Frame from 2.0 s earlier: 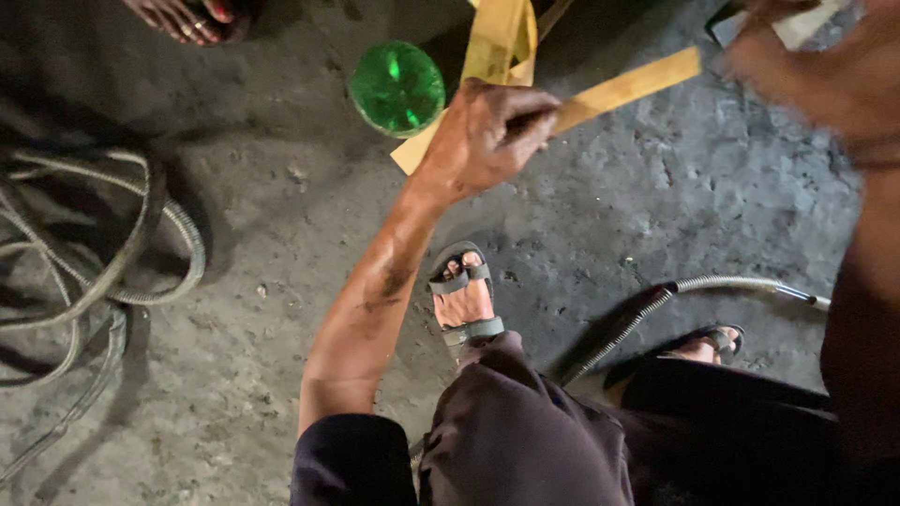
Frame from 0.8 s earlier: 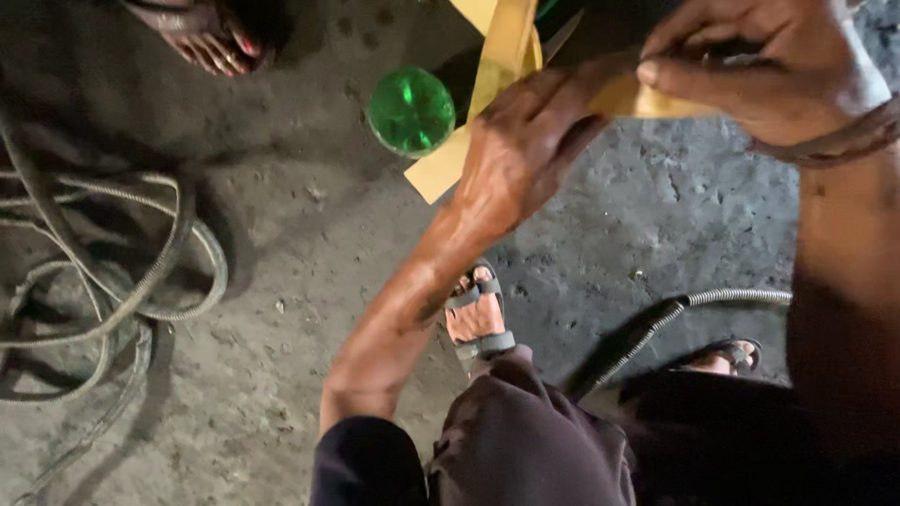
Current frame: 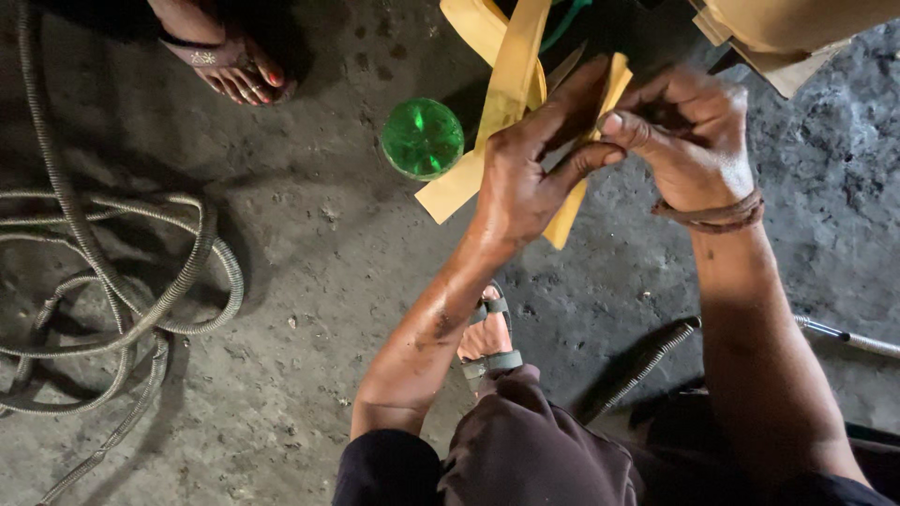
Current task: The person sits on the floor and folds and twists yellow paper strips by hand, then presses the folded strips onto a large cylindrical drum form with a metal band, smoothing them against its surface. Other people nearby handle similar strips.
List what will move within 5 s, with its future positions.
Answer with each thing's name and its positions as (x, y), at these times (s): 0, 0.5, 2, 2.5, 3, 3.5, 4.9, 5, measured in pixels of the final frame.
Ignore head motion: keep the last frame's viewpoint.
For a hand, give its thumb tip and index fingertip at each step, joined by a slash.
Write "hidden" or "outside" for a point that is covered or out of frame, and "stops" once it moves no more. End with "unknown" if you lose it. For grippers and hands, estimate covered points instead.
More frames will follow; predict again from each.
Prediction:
wide yellow paper strip: (591, 148) (582, 149) (606, 183) (608, 157) (604, 167) (599, 162) (604, 159) (607, 157)
narrow curled yellow paper offcut: hidden hidden hidden hidden (649, 73) (650, 76) (669, 82) (672, 87)
left hand: (616, 152)/(591, 65) (576, 101)/(573, 58) (604, 90)/(610, 87) (610, 93)/(601, 66) (603, 84)/(591, 62) (595, 93)/(584, 65) (611, 92)/(614, 81) (612, 91)/(606, 82)
right hand: (610, 122)/(626, 128) (616, 120)/(624, 110) (638, 77)/(647, 82) (638, 77)/(651, 67) (633, 77)/(635, 76) (634, 71)/(642, 77) (627, 112)/(647, 75) (628, 116)/(649, 79)

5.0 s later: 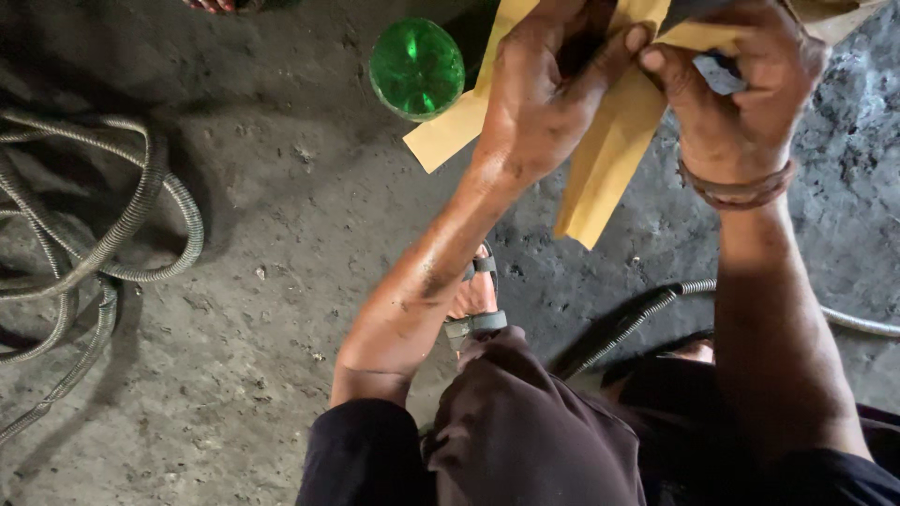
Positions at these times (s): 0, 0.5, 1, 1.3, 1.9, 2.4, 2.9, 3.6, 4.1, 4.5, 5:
wide yellow paper strip: (622, 112) (619, 120) (629, 104) (629, 105) (631, 96) (636, 88) (637, 92) (636, 95) (635, 96) (631, 93) (635, 88)
narrow curled yellow paper offcut: (706, 35) (714, 36) (733, 33) (732, 22) (732, 17) (763, 15) (760, 22) (760, 84) (783, 33) (702, 129) (674, 112)
left hand: (639, 34)/(632, 24) (649, 28)/(642, 32) (661, 33)/(647, 17) (653, 25)/(647, 26) (650, 37)/(640, 28) (657, 24)/(639, 22) (652, 26)/(648, 19) (653, 19)/(640, 28) (663, 16)/(652, 1) (662, 17)/(653, 4) (660, 21)/(650, 29)
right hand: (652, 66)/(680, 24) (657, 64)/(683, 39) (666, 62)/(694, 24) (654, 59)/(690, 25) (662, 49)/(685, 32) (671, 54)/(694, 22) (666, 56)/(699, 35) (650, 57)/(678, 26) (654, 51)/(688, 26) (652, 55)/(684, 32) (677, 47)/(694, 54)

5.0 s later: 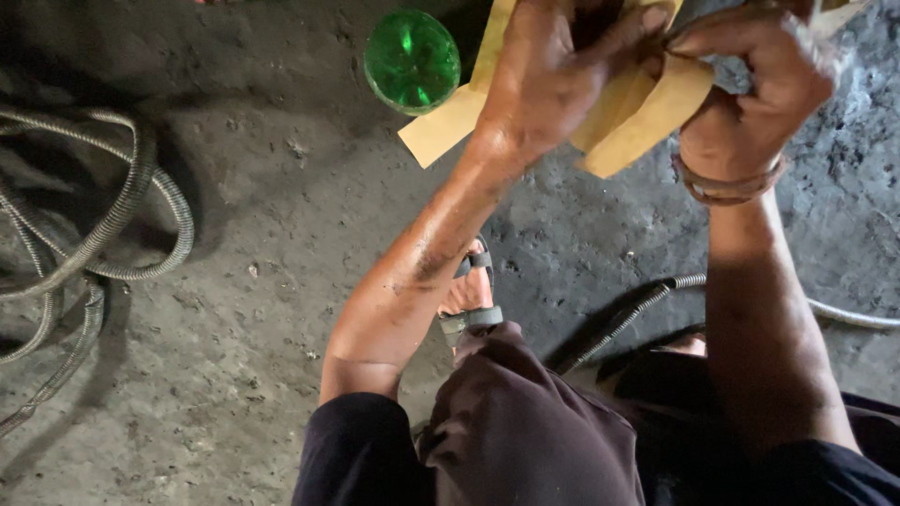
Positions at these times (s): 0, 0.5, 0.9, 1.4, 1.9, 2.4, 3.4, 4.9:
wide yellow paper strip: (630, 82) (634, 71) (632, 70) (635, 65) (634, 64) (633, 64) (624, 45) outside
narrow curled yellow paper offcut: (668, 105) (680, 85) (693, 94) (694, 95) (685, 102) (676, 97) (646, 108) (486, 120)
left hand: (655, 14)/(645, 22) (642, 26)/(634, 10) (655, 12)/(640, 14) (652, 22)/(645, 0) (653, 14)/outside (645, 13)/outside (639, 5)/(621, 19) outside
right hand: (671, 41)/(688, 47) (664, 46)/(692, 27) (662, 41)/(688, 32) (670, 40)/(697, 28) (657, 50)/(689, 23) (666, 43)/(683, 28) (665, 48)/(669, 49) (676, 23)/outside

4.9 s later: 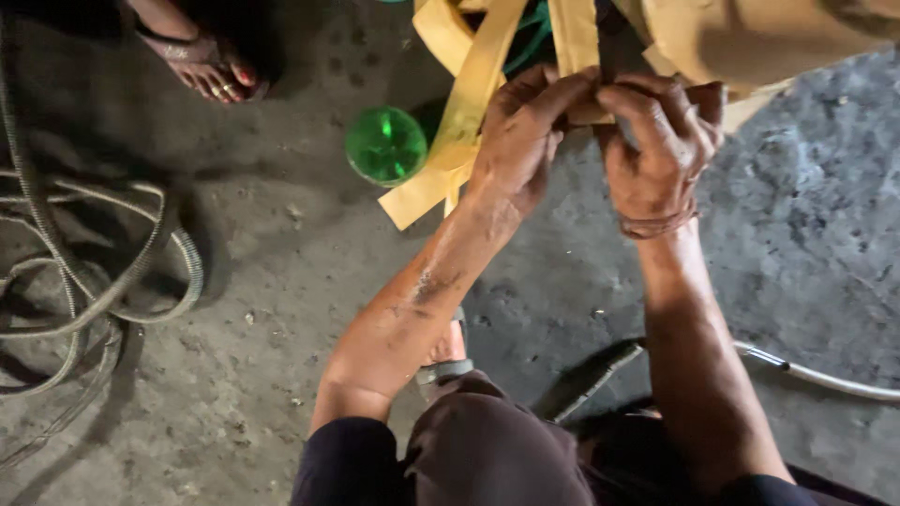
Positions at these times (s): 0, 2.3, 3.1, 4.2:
wide yellow paper strip: (575, 39) outside outside outside
right hand: (611, 110)/(607, 92) outside outside outside

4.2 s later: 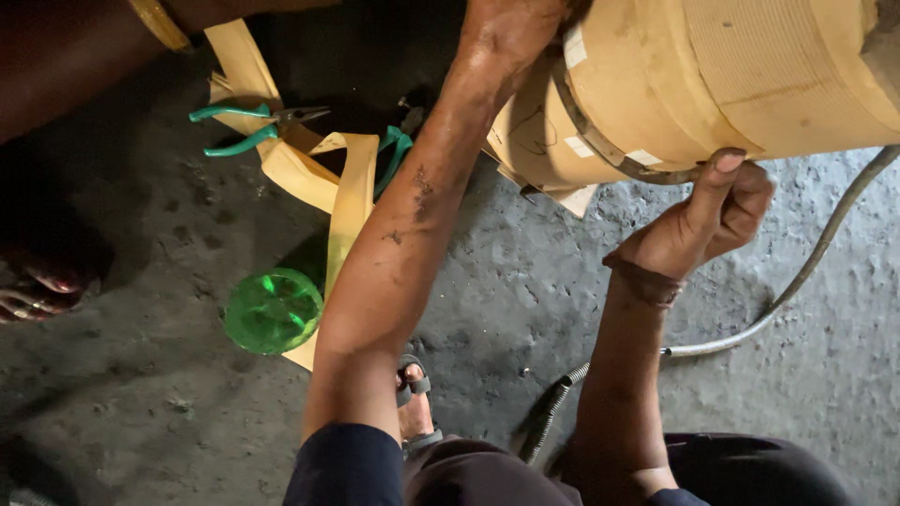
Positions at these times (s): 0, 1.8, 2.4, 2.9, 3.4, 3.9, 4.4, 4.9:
wide yellow paper strip: (675, 84) (671, 95) (650, 109) (643, 108) (643, 110) (634, 107) (630, 100) (639, 88)
left hand: outside/(571, 8) (608, 39)/(616, 32) unknown
right hand: (733, 162)/(712, 186) (719, 162)/(704, 181) (699, 169)/(680, 198) (689, 167)/(674, 195) (679, 167)/(671, 177) (681, 159)/(679, 191) (688, 141)/(687, 186) (707, 142)/(706, 179)

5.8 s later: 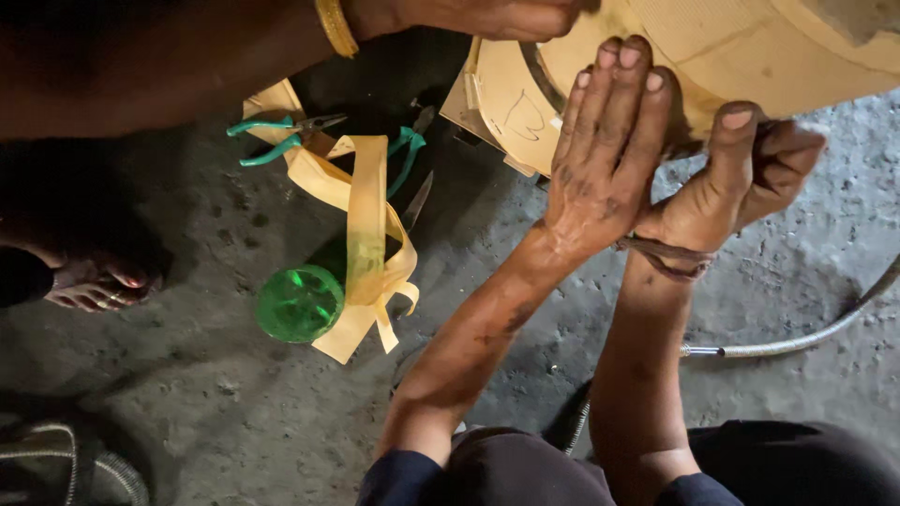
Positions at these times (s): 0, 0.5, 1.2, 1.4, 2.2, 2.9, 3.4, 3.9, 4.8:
wide yellow paper strip: (667, 70) (645, 63) (648, 62) (642, 61) (671, 54) (703, 52) (706, 70) (679, 52) (671, 74)
left hand: (656, 122)/(652, 65) (649, 158)/(681, 108) (637, 161)/(678, 131) (642, 161)/(669, 142) (658, 159)/(686, 142) (747, 144)/(684, 32) outside outside (643, 165)/(691, 130)
right hand: (743, 112)/(757, 146) (736, 110)/(746, 150) (735, 115)/(760, 160) (726, 114)/(759, 154) (741, 110)/(776, 153) (766, 96)/(792, 134) (752, 99)/(789, 140) (738, 93)/(775, 137) (738, 118)/(766, 153)

